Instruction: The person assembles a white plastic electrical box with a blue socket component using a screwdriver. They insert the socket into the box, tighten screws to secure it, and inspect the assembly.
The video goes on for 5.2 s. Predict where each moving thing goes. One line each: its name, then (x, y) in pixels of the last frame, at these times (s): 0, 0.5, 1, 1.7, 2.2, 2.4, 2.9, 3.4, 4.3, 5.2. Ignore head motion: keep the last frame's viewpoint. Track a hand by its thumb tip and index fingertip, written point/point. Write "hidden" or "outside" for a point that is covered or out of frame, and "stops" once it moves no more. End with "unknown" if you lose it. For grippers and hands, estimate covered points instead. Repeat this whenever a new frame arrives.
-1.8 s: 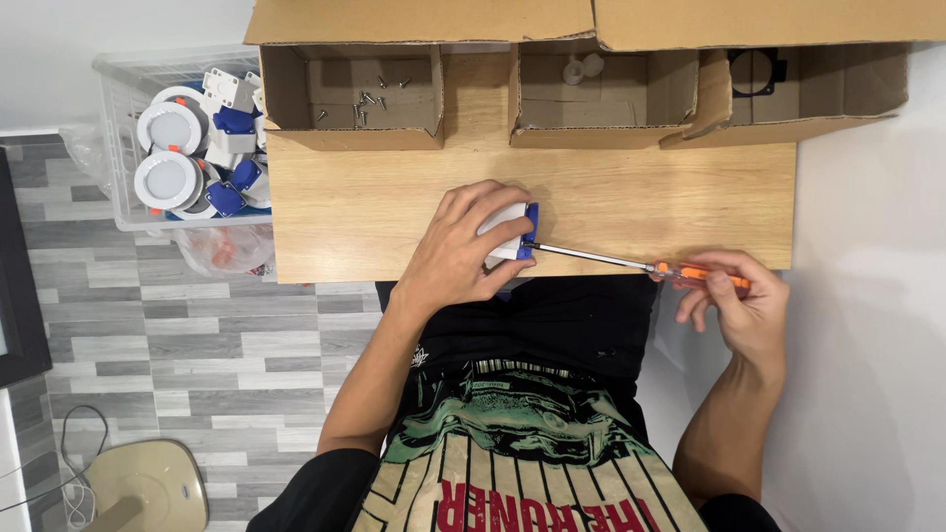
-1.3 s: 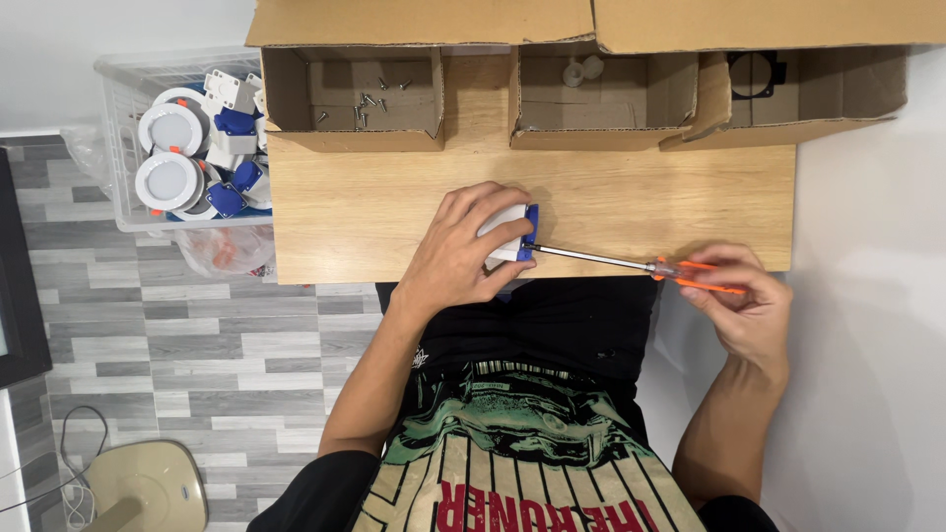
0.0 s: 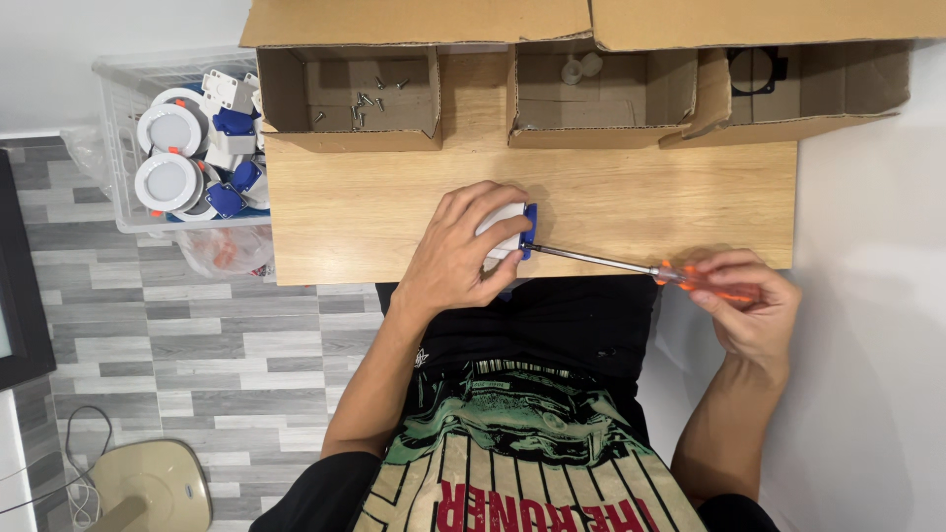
orange-handled screwdriver: (655, 272) (656, 272) (655, 273) (656, 270) (654, 270) (656, 267) (656, 270) (666, 270) (693, 260) (680, 266)
left hand: (521, 251)/(529, 226) (522, 250)/(532, 214) (520, 248)/(530, 214) (519, 247)/(531, 215) (518, 248)/(532, 216) (519, 248)/(530, 216) (521, 248)/(530, 218) (536, 246)/(531, 227) (399, 127)/(379, 144) (542, 254)/(518, 231)
right hand: (693, 294)/(713, 280) (693, 285)/(697, 276) (700, 273)/(695, 267) (687, 283)/(703, 270) (697, 274)/(701, 268) (688, 289)/(709, 270) (697, 286)/(712, 275) (705, 299)/(727, 291) (747, 280)/(759, 270) (756, 275)/(754, 267)

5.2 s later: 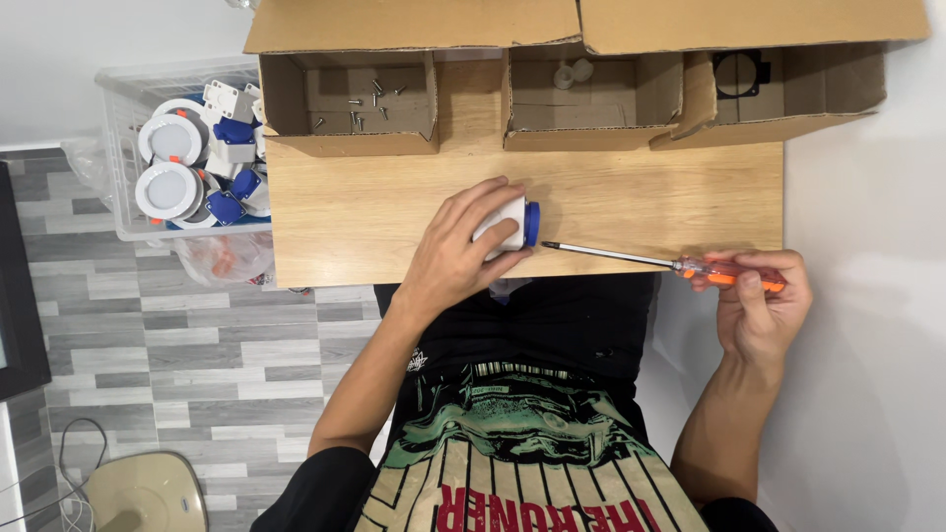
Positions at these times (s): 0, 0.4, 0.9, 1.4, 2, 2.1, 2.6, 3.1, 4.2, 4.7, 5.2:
orange-handled screwdriver: (673, 265) (663, 266) (656, 265) (652, 267) (650, 271) (650, 272) (650, 268) (651, 266) (652, 268) stops
left hand: (536, 253)/(513, 230) (531, 252)/(528, 234) (531, 252)/(538, 232) stops
right hand: (747, 272)/(744, 264) (732, 270)/(734, 264) (729, 255)/(712, 262) (698, 284)/(709, 264) (724, 264)/(694, 265) (708, 270)/(699, 267) (709, 274)/(697, 255) (694, 285)/(706, 263) (688, 286)/(707, 268) (694, 283)/(707, 262) (684, 294)/(700, 273)

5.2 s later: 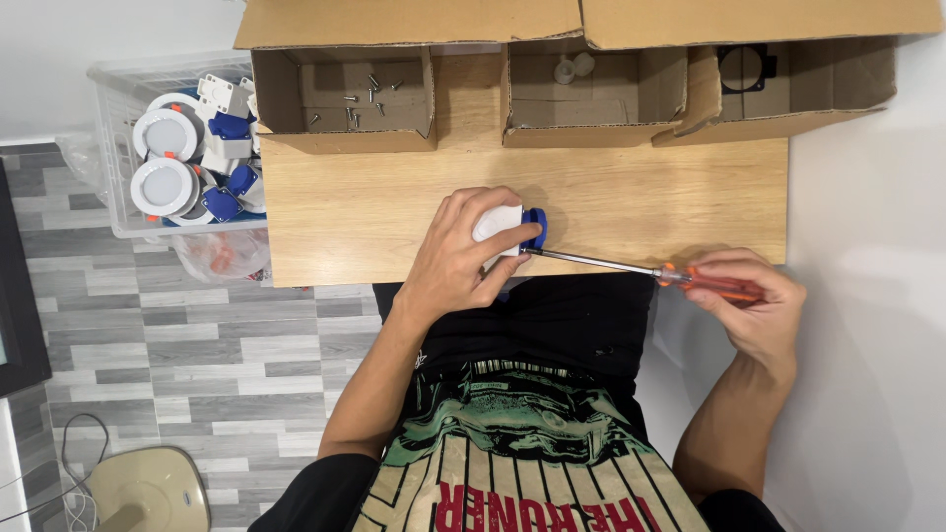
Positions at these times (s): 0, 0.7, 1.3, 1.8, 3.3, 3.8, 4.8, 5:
orange-handled screwdriver: (655, 272) (654, 270) (653, 270) (654, 270) (689, 265) (694, 254) (663, 265) (660, 263)
left hand: (529, 253)/(537, 230) (529, 253)/(536, 231) (523, 253)/(537, 230) (520, 250)/(535, 225) (375, 104)/(362, 110) (516, 243)/(487, 185) (532, 245)/(527, 224) (531, 243)/(531, 224)
right hand: (686, 293)/(702, 272) (692, 292)/(710, 283) (697, 285)/(716, 269) (709, 269)/(707, 263) (736, 295)/(761, 292) (763, 280)/(764, 272) (737, 282)/(732, 268) (730, 279)/(726, 267)

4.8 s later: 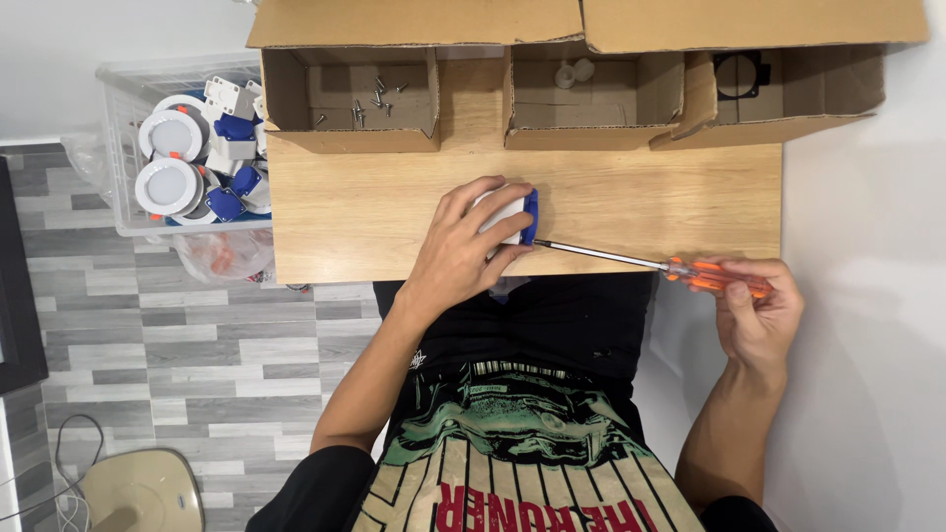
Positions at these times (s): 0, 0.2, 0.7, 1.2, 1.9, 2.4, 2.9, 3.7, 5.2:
right hand: (735, 282)/(730, 269) (727, 280)/(724, 268) (715, 267)/(701, 262) (688, 289)/(698, 274) (685, 289)/(695, 285) (690, 283)/(696, 271) (696, 268)/(690, 266) (687, 288)/(710, 266) (697, 272)/(698, 265)

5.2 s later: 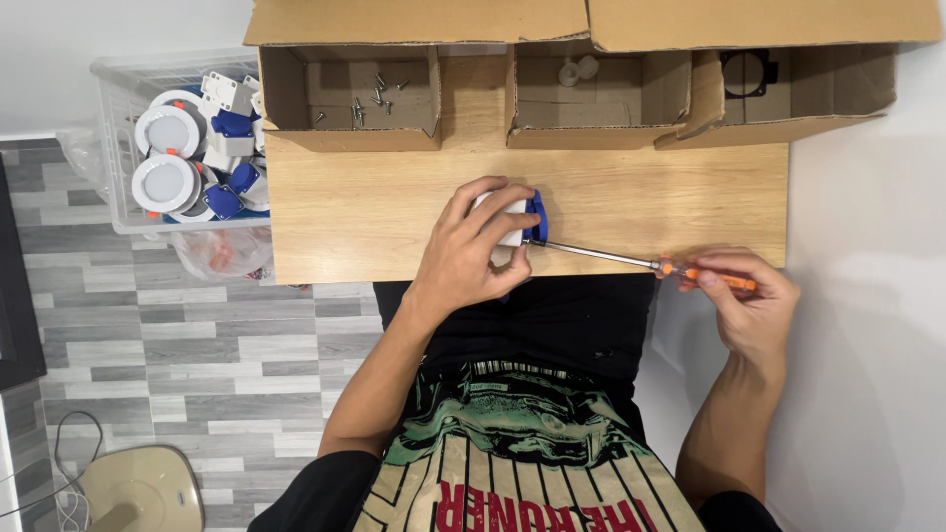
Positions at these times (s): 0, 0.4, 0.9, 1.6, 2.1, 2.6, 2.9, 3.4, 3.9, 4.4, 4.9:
orange-handled screwdriver: (652, 265) (655, 265) (660, 264) (683, 281) (690, 210) (654, 199) stops
white plastic electrical box: (501, 219) (502, 217) (502, 217) (501, 211) (507, 229) (507, 229) (504, 220) (484, 205) (472, 196) (462, 188) (451, 180)
blue socket with black terminal core: (537, 217) (536, 217) (536, 217) (536, 216) (540, 227) (540, 227) (539, 222) (532, 210) (549, 211) (575, 205) (567, 208)
black square gasket with round opening: hidden hidden hidden hidden hidden hidden hidden (523, 202) (542, 211) (560, 204) (640, 158)
left hand: (520, 243)/(533, 223) (521, 239)/(533, 226) (524, 240)/(533, 228) (540, 250)/(540, 245) (461, 174)/(471, 180) (380, 95)/(357, 117) (522, 214)/(508, 191) (495, 195)/(503, 171) (542, 190)/(558, 177) (572, 184)/(579, 178) (838, 57)/(829, 70)
right hand: (701, 273)/(701, 265) (695, 287)/(709, 281) (702, 280)/(713, 266) (728, 317)/(743, 320) (725, 239)/(744, 227) (678, 223)/(696, 212) (613, 238)/(637, 207) (524, 244)/(537, 170) (538, 229)/(572, 159) (547, 231)/(593, 170) (547, 228)/(595, 175)

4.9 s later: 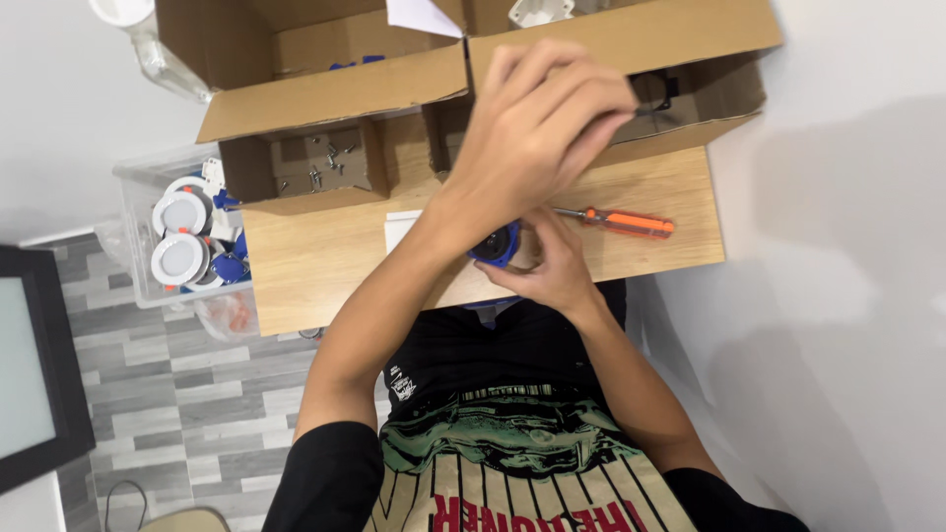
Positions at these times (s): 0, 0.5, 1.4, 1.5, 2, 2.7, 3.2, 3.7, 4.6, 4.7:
orange-handled screwdriver: (582, 214) (582, 214) (576, 214) (580, 214) (567, 282) (581, 285) (567, 295) (575, 300) stops
blue socket with black terminal core: (497, 241) (511, 244) (451, 284) (452, 283) (462, 285) (467, 288) stops
black square gasket with round opening: (559, 188) (630, 129) stops
left hand: (622, 102)/(617, 113) (554, 190)/(539, 177) (488, 291)/(460, 258) (487, 287)/(462, 260) (481, 278)/(463, 264) (478, 279)/(467, 271) stops
right hand: (481, 261)/(510, 210) (482, 263)/(515, 209) (536, 219)/(537, 200) (539, 215)/(539, 206) (532, 280)/(516, 280) (538, 277)/(517, 282) (530, 292)/(511, 292) (543, 294)/(524, 296) stops

